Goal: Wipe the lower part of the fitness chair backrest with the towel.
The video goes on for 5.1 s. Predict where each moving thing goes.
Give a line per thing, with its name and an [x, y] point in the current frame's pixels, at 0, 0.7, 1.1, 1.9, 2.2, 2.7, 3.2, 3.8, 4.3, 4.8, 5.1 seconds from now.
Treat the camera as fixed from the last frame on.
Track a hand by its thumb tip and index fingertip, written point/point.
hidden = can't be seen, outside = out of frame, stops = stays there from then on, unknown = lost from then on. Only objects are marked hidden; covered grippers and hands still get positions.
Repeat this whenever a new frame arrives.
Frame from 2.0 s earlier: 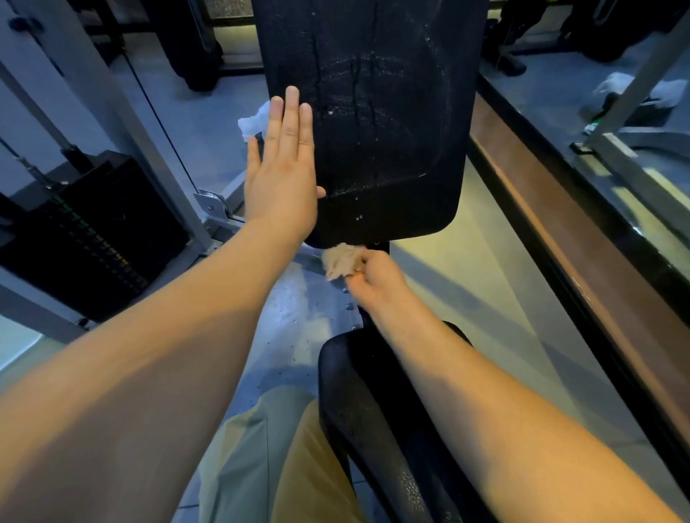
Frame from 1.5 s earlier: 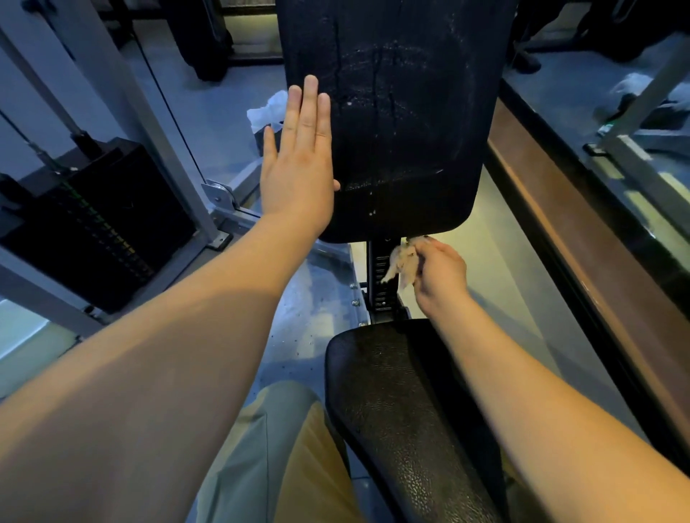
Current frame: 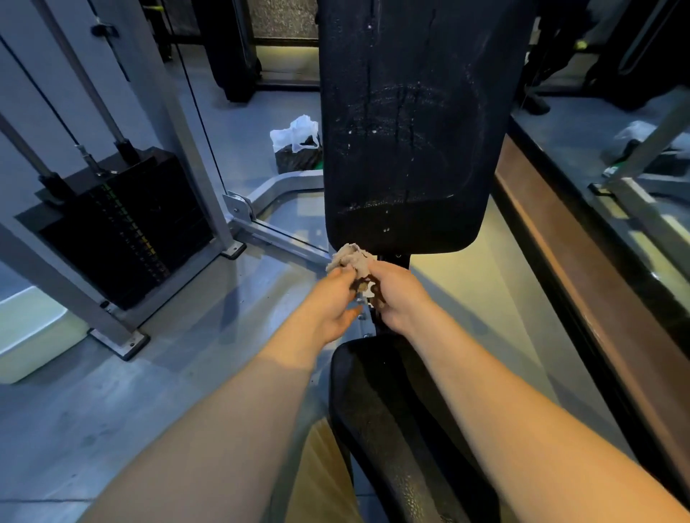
small crumpled beige towel: [353, 263] [338, 254] [323, 238] [323, 222] [323, 192] [321, 200] [325, 199] [302, 197] [325, 183] [324, 189] [322, 90]
left hand: [353, 271]/[364, 265] [337, 244]/[341, 231] [323, 242]/[334, 218] [318, 242]/[325, 236] [327, 215]/[334, 219] [322, 222]/[326, 217] [322, 217]/[329, 214] [302, 206]/[304, 216] [330, 188]/[336, 172] [321, 181]/[333, 184] [317, 85]/[335, 89]
right hand: [360, 262]/[348, 270] [393, 267]/[401, 249] [398, 270]/[402, 253] [392, 278]/[402, 254] [400, 272]/[404, 254] [411, 250]/[416, 222] [410, 247]/[414, 216] [417, 259]/[418, 219] [407, 254]/[413, 214] [396, 253]/[412, 215] [394, 252]/[411, 211]

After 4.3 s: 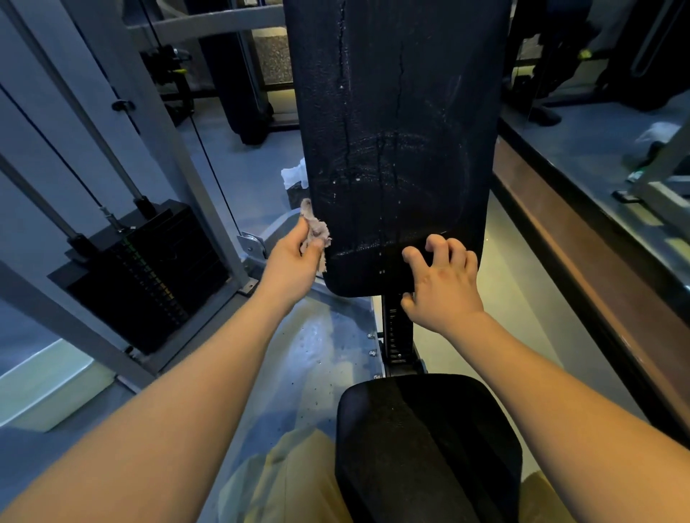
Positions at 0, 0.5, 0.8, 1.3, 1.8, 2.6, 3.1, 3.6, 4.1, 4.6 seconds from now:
small crumpled beige towel: [315, 232] [316, 237] [303, 148] [296, 114] [292, 77] outside [315, 245] [353, 269] [355, 219] [252, 50]
left hand: [320, 237]/[326, 220] [312, 230]/[325, 231] [298, 144]/[315, 146] [289, 110]/[309, 111] [286, 73]/[307, 78] [284, 6]/outside [310, 238]/[320, 253] [349, 258]/[363, 256] [356, 192]/[362, 197] [240, 40]/[234, 26]
right hand: [406, 294]/[408, 253] [393, 294]/[407, 254] [391, 294]/[406, 250] [390, 294]/[405, 248] [389, 294]/[405, 247] [390, 290]/[406, 248] [390, 295]/[406, 251] [366, 279]/[375, 235] [358, 227]/[355, 185] [370, 61]/outside

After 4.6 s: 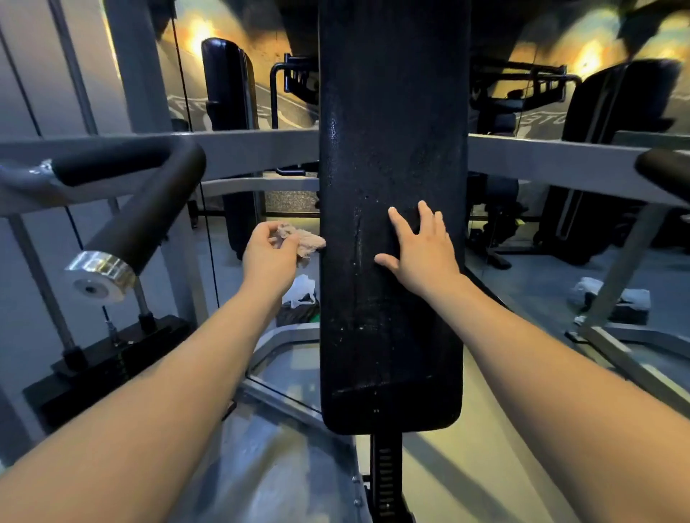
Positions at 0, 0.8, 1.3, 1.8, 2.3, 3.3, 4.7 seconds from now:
small crumpled beige towel: [300, 243] [319, 168] [317, 161] [319, 252] [321, 207] [334, 122] [341, 160]
left hand: [294, 237]/[291, 228] [320, 171]/[331, 188] [318, 160]/[326, 163] [319, 241]/[325, 262] [322, 206]/[328, 196] [336, 120]/[332, 117] [334, 165]/[333, 148]

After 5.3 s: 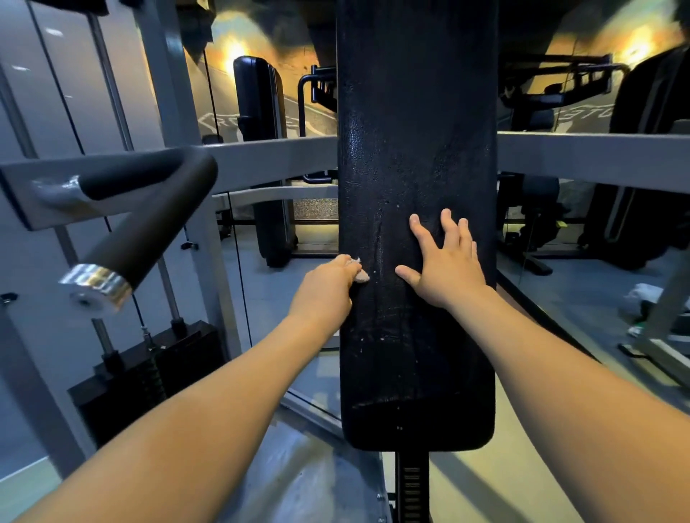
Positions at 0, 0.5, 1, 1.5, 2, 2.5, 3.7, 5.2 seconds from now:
small crumpled beige towel: [358, 272] [367, 280] [388, 311] [388, 298] [406, 291] [432, 239] [410, 185] [405, 157]
left hand: [344, 288]/[362, 263] [362, 248]/[360, 273] [397, 264]/[368, 268] [362, 258]/[379, 247] [392, 270]/[396, 269] [346, 218]/[358, 229] [320, 211]/[333, 223] [323, 216]/[332, 223]
right hand: [398, 265]/[416, 215] [384, 259]/[385, 255] [390, 262]/[400, 276] [391, 293]/[389, 276] [420, 261]/[429, 264] [439, 230]/[435, 220] [422, 188]/[409, 186] [419, 162]/[410, 158]

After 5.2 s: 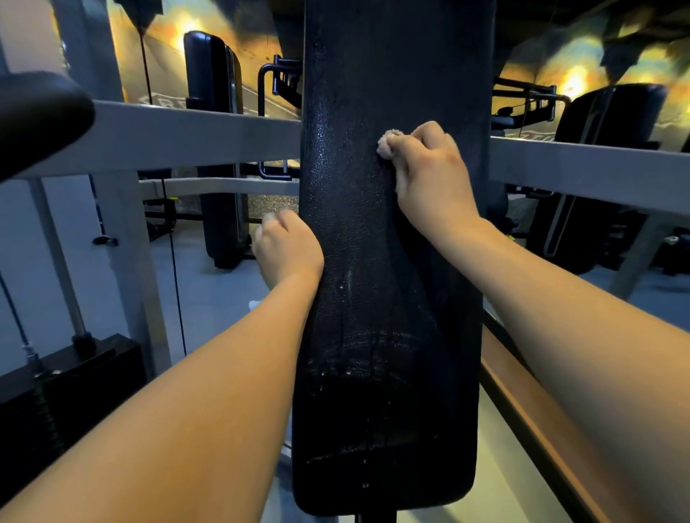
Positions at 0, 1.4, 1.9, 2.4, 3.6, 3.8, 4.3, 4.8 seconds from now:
small crumpled beige towel: [388, 145] [391, 170] [360, 278] [343, 322] [446, 203] [419, 237] [413, 159] [402, 165]
left hand: [278, 212]/[289, 222] [277, 216]/[290, 224] [278, 215]/[292, 224] [276, 217]/[291, 224] [368, 234]/[356, 181] [374, 244]/[356, 189] [378, 240]/[357, 186] [379, 240]/[357, 186]
right hand: [406, 151]/[394, 146] [388, 180]/[394, 145] [362, 296]/[357, 263] [353, 329]/[343, 310] [449, 210]/[446, 197] [426, 255]/[422, 236] [416, 169]/[412, 157] [407, 178]/[397, 166]

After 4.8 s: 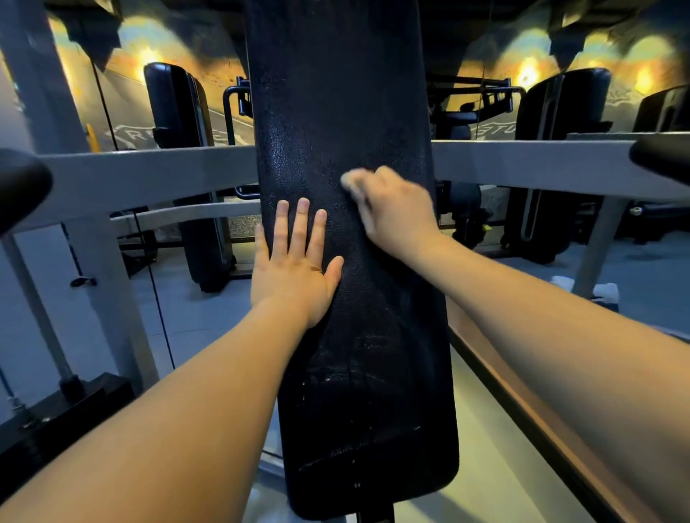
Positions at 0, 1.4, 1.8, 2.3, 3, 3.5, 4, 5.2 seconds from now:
small crumpled beige towel: [351, 182] [403, 249] [389, 213] [388, 204] [384, 199] [382, 302] [388, 197] [417, 295]
left hand: [339, 252]/[312, 205] [339, 252]/[312, 208] [339, 254]/[313, 209] [339, 254]/[313, 208] [338, 255]/[312, 209] [349, 261]/[342, 214] [352, 277]/[346, 228] [355, 290]/[347, 238]
right hand: [357, 193]/[348, 183] [414, 264]/[405, 251] [387, 205]/[394, 208] [396, 205]/[395, 194] [400, 208]/[396, 204] [394, 321]/[389, 303] [391, 210]/[387, 176] [416, 306]/[433, 267]

